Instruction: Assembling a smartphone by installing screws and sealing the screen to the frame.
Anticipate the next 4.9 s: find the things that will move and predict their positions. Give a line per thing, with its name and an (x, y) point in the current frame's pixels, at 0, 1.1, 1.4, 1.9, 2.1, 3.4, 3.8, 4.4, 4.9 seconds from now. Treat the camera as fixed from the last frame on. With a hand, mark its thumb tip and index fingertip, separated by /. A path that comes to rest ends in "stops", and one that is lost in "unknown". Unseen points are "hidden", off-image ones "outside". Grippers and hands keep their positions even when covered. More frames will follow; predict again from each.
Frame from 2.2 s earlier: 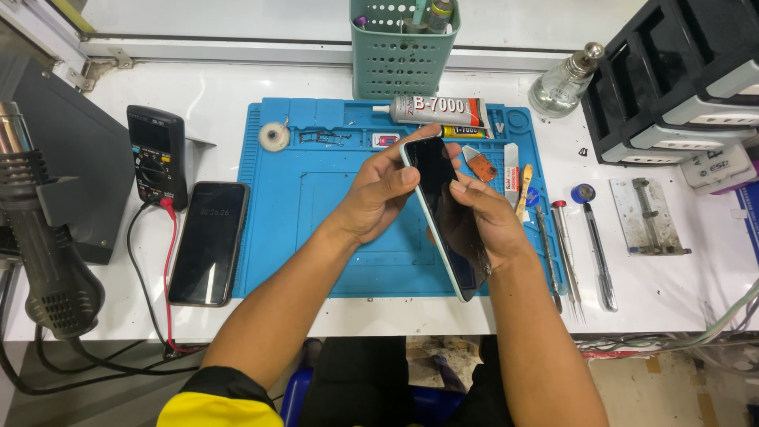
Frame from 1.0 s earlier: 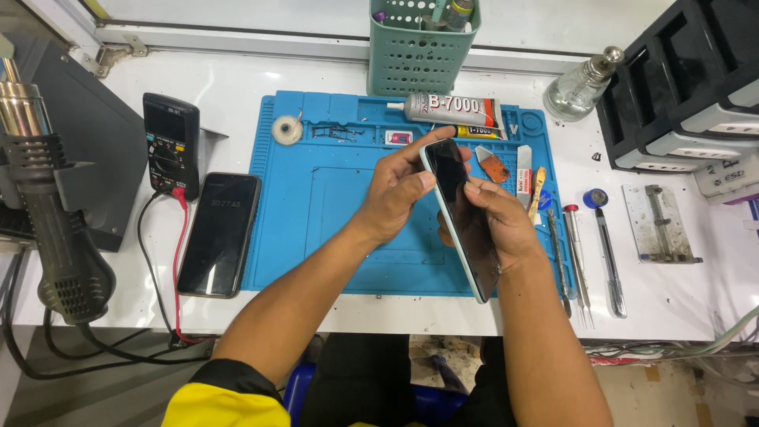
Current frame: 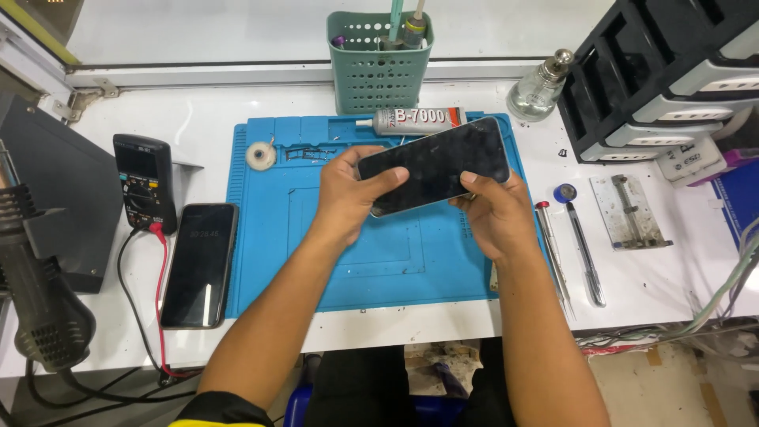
smartphone with cracked screen and pale frame: (433, 167) (391, 151) (383, 144) (365, 139) (366, 139) (358, 137) (361, 135) (367, 139) (391, 148)
left hand: (405, 172)/(390, 153) (423, 172)/(417, 177) (420, 173)/(410, 171) (404, 168)/(389, 162) (407, 169)/(392, 160) (400, 177)/(393, 169) (400, 172)/(392, 170) (403, 173)/(397, 165) (423, 192)/(415, 185)
right hand: (462, 174)/(462, 167) (398, 215)/(394, 217) (417, 205)/(408, 211) (627, 164)/(626, 166) outside unknown

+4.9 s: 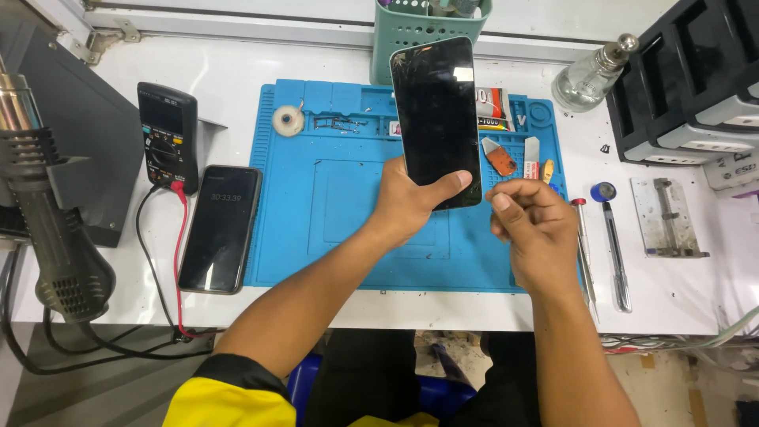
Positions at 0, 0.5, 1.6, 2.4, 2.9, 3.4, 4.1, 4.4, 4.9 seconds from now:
smartphone with cracked screen and pale frame: (436, 125) (454, 136) (453, 139) (453, 141) (465, 147) (442, 138) (458, 142) (468, 152) (467, 151)
left hand: (465, 176)/(456, 167) (476, 185)/(467, 182) (473, 190)/(468, 180) (468, 191)/(465, 178) (476, 195)/(473, 186) (460, 172)/(456, 175) (473, 184)/(461, 177) (480, 195)/(472, 181) (483, 193)/(472, 188)
right hand: (499, 195)/(497, 187) (501, 203)/(496, 200) (491, 201)/(490, 196) (485, 200)/(489, 196) (492, 190)/(489, 193) (475, 200)/(479, 193) (484, 213)/(484, 210) (488, 217)/(487, 224) (491, 211)/(480, 223)

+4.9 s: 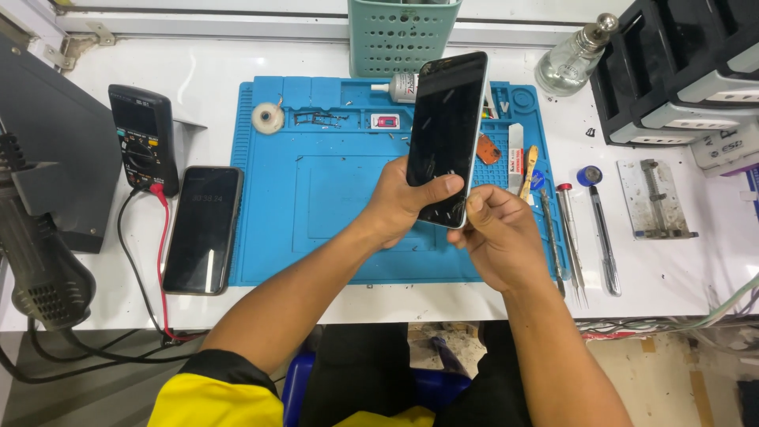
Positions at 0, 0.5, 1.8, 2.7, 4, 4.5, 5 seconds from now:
smartphone with cracked screen and pale frame: (446, 140) (428, 126) (414, 144) (415, 140) (418, 142) (417, 146) (425, 154)
left hand: (462, 181)/(453, 177) (454, 160)/(443, 159) (442, 151)/(431, 139) (442, 151)/(432, 138) (452, 147)/(438, 134) (445, 155)/(434, 143) (448, 166)/(438, 154)
right hand: (472, 200)/(463, 213) (464, 199)/(457, 191) outside outside unknown

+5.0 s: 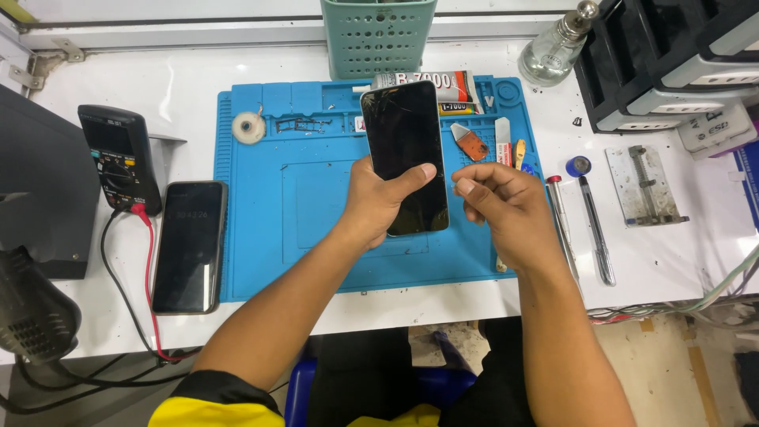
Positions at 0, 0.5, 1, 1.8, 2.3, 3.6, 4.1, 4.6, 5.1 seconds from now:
smartphone with cracked screen and pale frame: (406, 159) (407, 160) (407, 163) (410, 166) (407, 163) (411, 169) (400, 179) stops
left hand: (429, 171)/(419, 158) (430, 171)/(421, 160) (432, 173)/(425, 160) (437, 173)/(430, 165) (432, 169)/(424, 161) (430, 161)/(422, 174) (419, 152)/(411, 148) (409, 151)/(406, 149) (406, 149)/(401, 146)
right hand: (461, 184)/(455, 177) (451, 184)/(450, 176) (448, 183)/(448, 174) (449, 177)/(450, 170) (444, 195)/(445, 171) (428, 222)/(433, 195) (451, 214)/(456, 186) outside outside

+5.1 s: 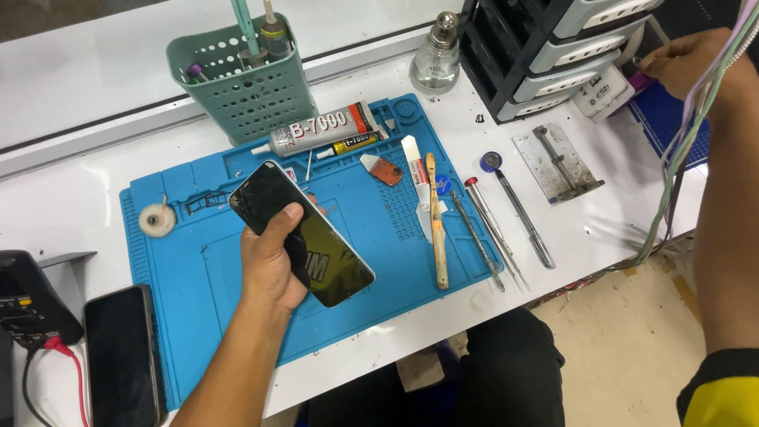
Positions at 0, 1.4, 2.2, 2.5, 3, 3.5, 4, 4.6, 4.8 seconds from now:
smartphone with cracked screen and pale frame: (301, 234) (306, 235) (316, 238) stops
left hand: (299, 207)/(300, 201) (311, 210)/(304, 199) (328, 218)/(316, 202) stops
right hand: (644, 64)/(648, 76) (602, 97)/(604, 85) (363, 209)/(358, 201) (356, 220)/(349, 208) (355, 226)/(351, 209) (351, 222)/(350, 207) stops

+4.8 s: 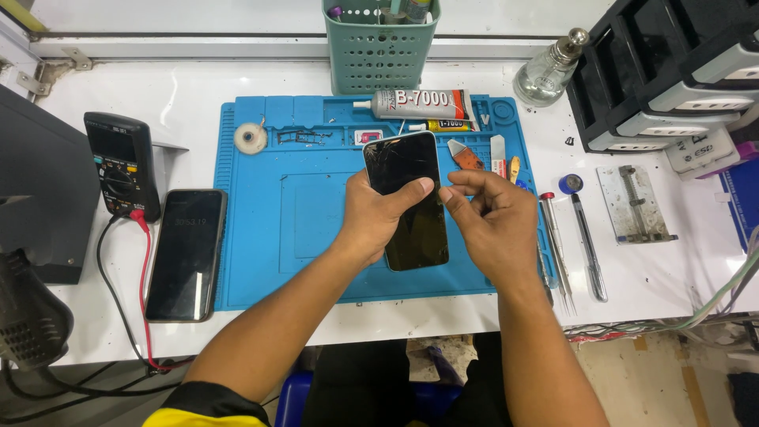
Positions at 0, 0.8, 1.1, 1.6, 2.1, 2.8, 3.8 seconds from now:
smartphone with cracked screen and pale frame: (407, 200) (408, 202) (413, 207) (409, 208) (416, 225) (411, 220) (400, 208)
left hand: (429, 183)/(420, 165) (429, 184)/(421, 166) (434, 182)/(427, 172) (428, 175)/(424, 175) (442, 187)/(440, 194) (428, 177)/(430, 193) (392, 152)/(384, 151)
right hand: (447, 192)/(453, 179) (448, 192)/(453, 180) (447, 184)/(451, 179) (439, 205)/(442, 183) (444, 211)/(446, 206) (430, 213)/(436, 205) (565, 187)/(570, 172)

